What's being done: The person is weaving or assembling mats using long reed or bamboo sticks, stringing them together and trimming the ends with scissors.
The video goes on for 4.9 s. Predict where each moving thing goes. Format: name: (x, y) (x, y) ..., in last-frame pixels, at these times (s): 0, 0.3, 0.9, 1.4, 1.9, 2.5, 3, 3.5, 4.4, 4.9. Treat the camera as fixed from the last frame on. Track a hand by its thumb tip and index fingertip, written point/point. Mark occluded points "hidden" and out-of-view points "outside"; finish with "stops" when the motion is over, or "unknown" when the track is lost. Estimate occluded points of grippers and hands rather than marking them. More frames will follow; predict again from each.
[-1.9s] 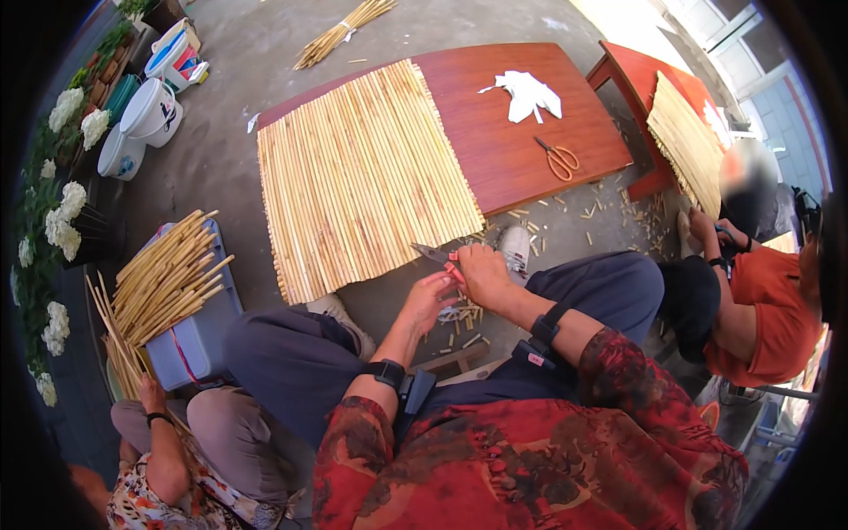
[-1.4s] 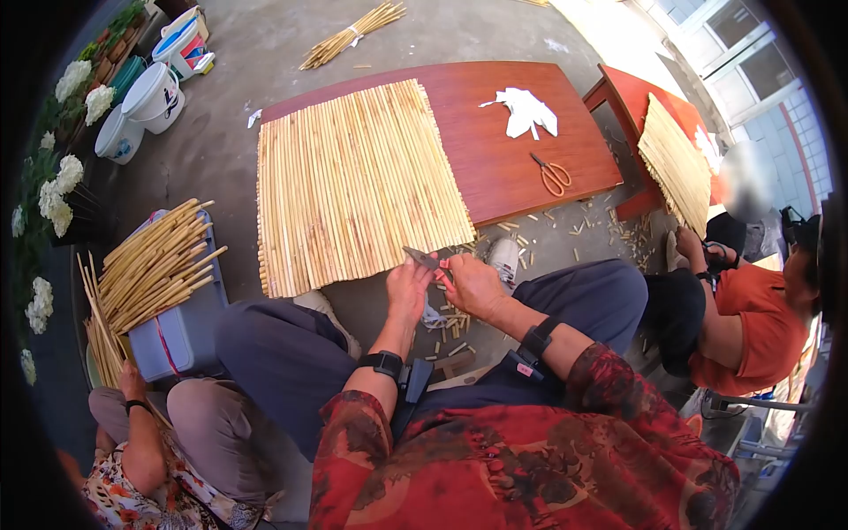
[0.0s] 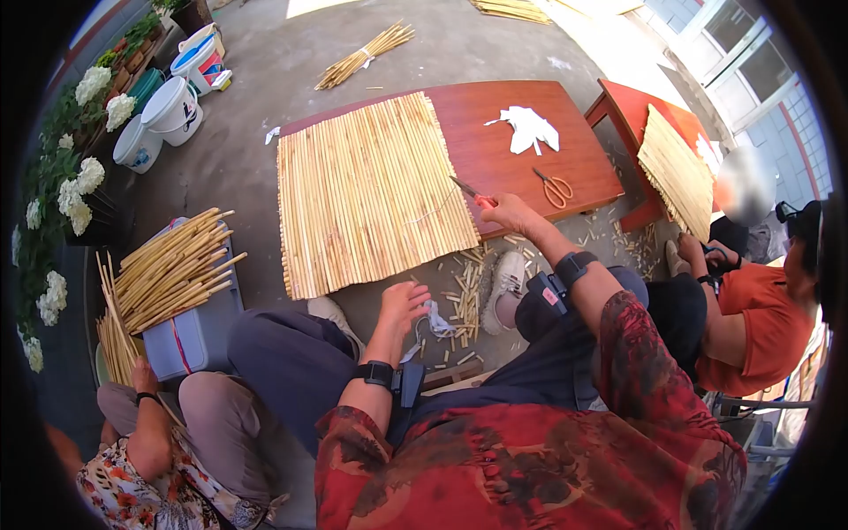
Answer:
square reed mat: (371, 192) (371, 192) (371, 192) (371, 192) (369, 197) (370, 194) (369, 195) (368, 198) (364, 194) (342, 183)
red-handled pliers: (477, 197) (511, 186) (517, 189) stops
needle with white string: (421, 217) (421, 217) (416, 223) (398, 244) (389, 250) (385, 261) (437, 146) (422, 199) (427, 233) (398, 241)
left hand: (410, 284)/(415, 286) (405, 274)/(411, 275) (416, 267)/(420, 263) (419, 261)/(420, 257) (423, 260)/(429, 258) (419, 257)/(427, 252) (400, 265)/(404, 263) (413, 263)/(415, 258) (414, 258)/(414, 254) (350, 257)/(352, 245)
right hand: (485, 214)/(485, 204) (512, 201)/(520, 192) (413, 243)/(426, 242) (396, 225)/(396, 235) (385, 249)/(388, 258) (385, 256)/(390, 264) (442, 150)/(436, 156) (418, 209)/(419, 212) (430, 230)/(435, 227) (416, 253)/(424, 252)

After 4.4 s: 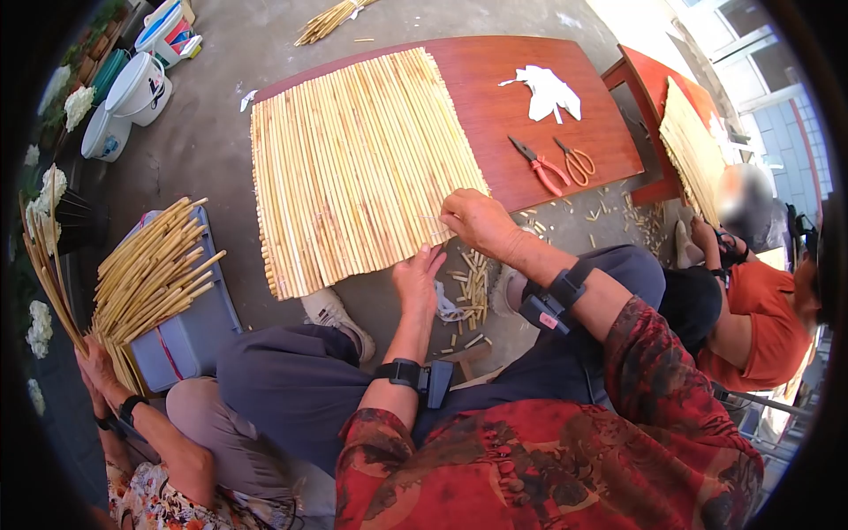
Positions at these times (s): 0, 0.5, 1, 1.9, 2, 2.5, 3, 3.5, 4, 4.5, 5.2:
square reed mat: (362, 170) (341, 169) (393, 319) (397, 316) (402, 320) (398, 314) (408, 316) (425, 320) (556, 391) (531, 411) (563, 394)
needle with white string: (441, 220) (423, 253) (434, 453) (443, 451) (446, 451) (455, 460) (451, 455) (462, 465) (590, 448) (602, 452) (601, 452)
left hand: (425, 248)/(424, 240) (360, 274)/(359, 255) (383, 461)/(379, 436) (392, 468)/(386, 444) (400, 471)/(394, 449) (413, 471)/(396, 436) (414, 475)/(406, 441) (440, 481)/(409, 437) (524, 487)/(534, 423) (537, 479)/(553, 406) (542, 476)/(560, 403)
right hand: (447, 219)/(451, 214) (446, 268)/(452, 263) (457, 451)/(452, 441) (469, 453)/(471, 437) (474, 453)/(474, 437) (494, 460)/(484, 448) (497, 452)/(476, 443) (525, 464)/(522, 459) (605, 463)/(602, 455) (612, 467)/(610, 460) (610, 474)/(608, 461)

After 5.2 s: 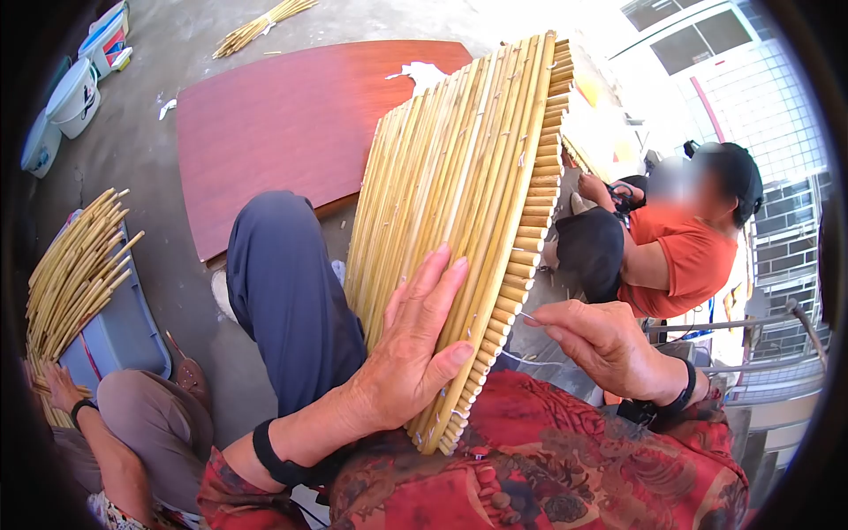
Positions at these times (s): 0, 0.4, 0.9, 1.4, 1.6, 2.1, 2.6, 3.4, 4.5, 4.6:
square reed mat: (450, 223) (457, 214) (461, 211) (481, 207) (474, 192) (430, 219) (349, 198) hidden (362, 196) (358, 198)
needle with white string: (526, 315) (515, 308) (519, 308) (522, 308) (514, 305) (524, 307) (414, 309) (389, 316) (396, 312) (396, 312)
left hand: (471, 351)/(460, 263) (467, 351)/(451, 262) (466, 348)/(451, 262) (469, 352)/(439, 272) (487, 315)/(460, 272) (414, 305)/(396, 273) (339, 366)/(289, 306) unknown
right hand: (549, 340)/(538, 322) (526, 326)/(519, 307) (534, 323)/(515, 306) (546, 323)/(543, 318) (539, 319)/(547, 313) (553, 323)/(547, 313) (452, 317)/(445, 310) (437, 325)/(433, 315) (442, 322)/(439, 312) (443, 321)/(439, 314)

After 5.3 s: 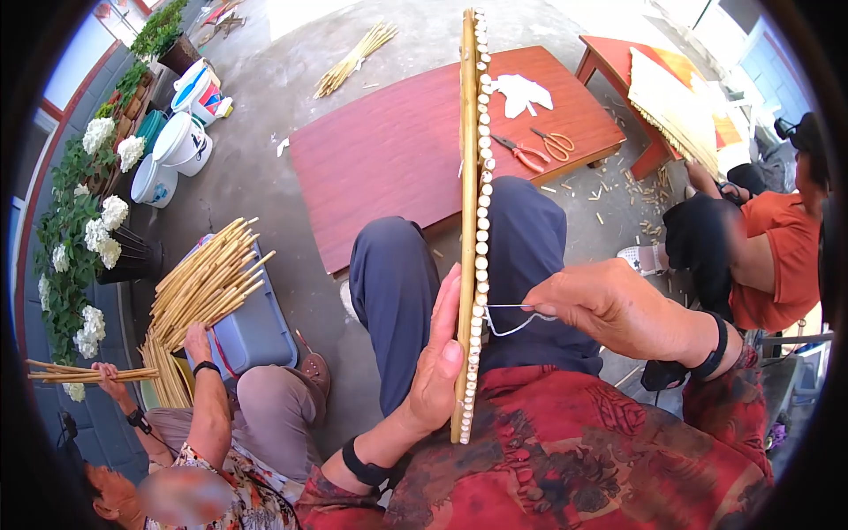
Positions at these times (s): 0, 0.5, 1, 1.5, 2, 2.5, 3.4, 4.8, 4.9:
square reed mat: (473, 225) (485, 230) (489, 236) (492, 228) (489, 218) (489, 216) (490, 212) (482, 194) (502, 198)
needle with white string: (506, 306) (548, 308) (558, 307) (557, 301) hidden hidden (532, 282) (473, 243) (473, 243)
left hand: (463, 344)/(458, 276) (519, 354)/(504, 267) (527, 351)/(513, 267) (523, 346)/(512, 266) (514, 344)/(503, 261) unknown
right hand: (556, 316)/(543, 307) (589, 321)/(577, 308) (590, 317)/(580, 307) (583, 314)/(574, 301) (570, 310)/(555, 293) (555, 305)/(545, 289) (560, 285)/(556, 286) (518, 260)/(524, 215) (520, 302)/(535, 231)

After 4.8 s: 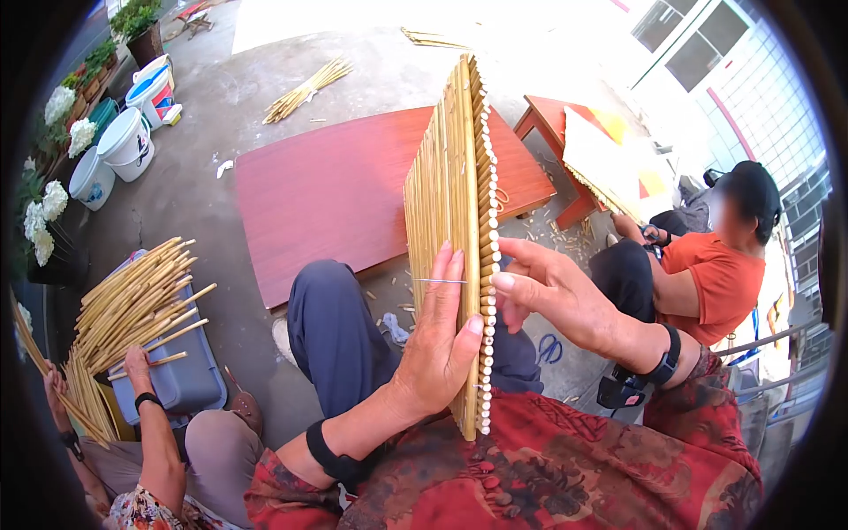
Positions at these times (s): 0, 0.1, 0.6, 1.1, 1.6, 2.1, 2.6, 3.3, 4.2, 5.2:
square reed mat: (453, 238) (468, 241) (505, 235) (433, 223) (370, 241) (351, 234) (361, 254) (364, 262) (369, 250) (369, 250)
red-handled pliers: hidden hidden hidden hidden (495, 168) (495, 168) (461, 190) (474, 201) (468, 215) (467, 214)
left hand: (479, 321)/(454, 255) (499, 324)/(470, 256) (497, 286)/(512, 237) (435, 175)/(465, 123) (352, 190)/(357, 156) (340, 210)/(331, 176) (338, 211)/(332, 183) (372, 205)/(367, 183) (428, 226)/(425, 223) (462, 233)/(465, 238)
right hand: (492, 294)/(485, 258) (495, 329)/(494, 271) (578, 279)/(555, 243) (512, 230)/(473, 192) (406, 194)/(383, 169) (404, 160)/(388, 147) (468, 211)/(466, 207) (480, 220)/(482, 217) (470, 228)/(475, 231) (466, 231)/(476, 230)

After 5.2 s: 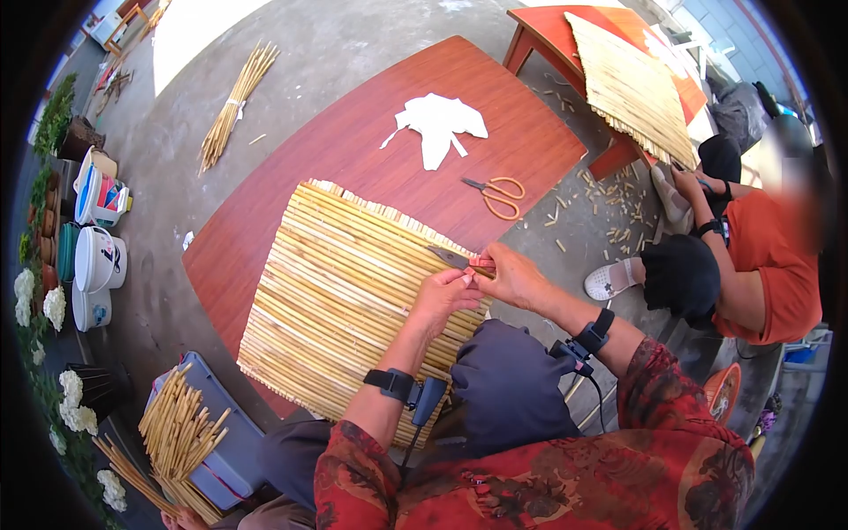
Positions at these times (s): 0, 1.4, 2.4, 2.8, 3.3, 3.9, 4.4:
square reed mat: (360, 307) (360, 307) (360, 307) (360, 307) (370, 312) (347, 335) (354, 374)
red-handled pliers: (468, 265) (451, 249) (468, 237) (513, 207) (565, 230) (443, 206) (466, 212)
needle with white string: hidden (416, 236) (426, 227) (475, 187) (536, 205) (421, 249) hidden
left hand: (469, 275)/(475, 274) (391, 245)/(382, 218) (393, 245)/(381, 217) (392, 246)/(380, 218) (395, 245)/(402, 212) (370, 276)/(364, 250) (387, 349)/(381, 320)
right hand: (472, 277)/(488, 261) (467, 266)/(470, 249) (482, 256)/(491, 239) (528, 226)/(531, 212) (567, 248)/(560, 249) (454, 224)/(452, 206) (456, 301)/(423, 291)

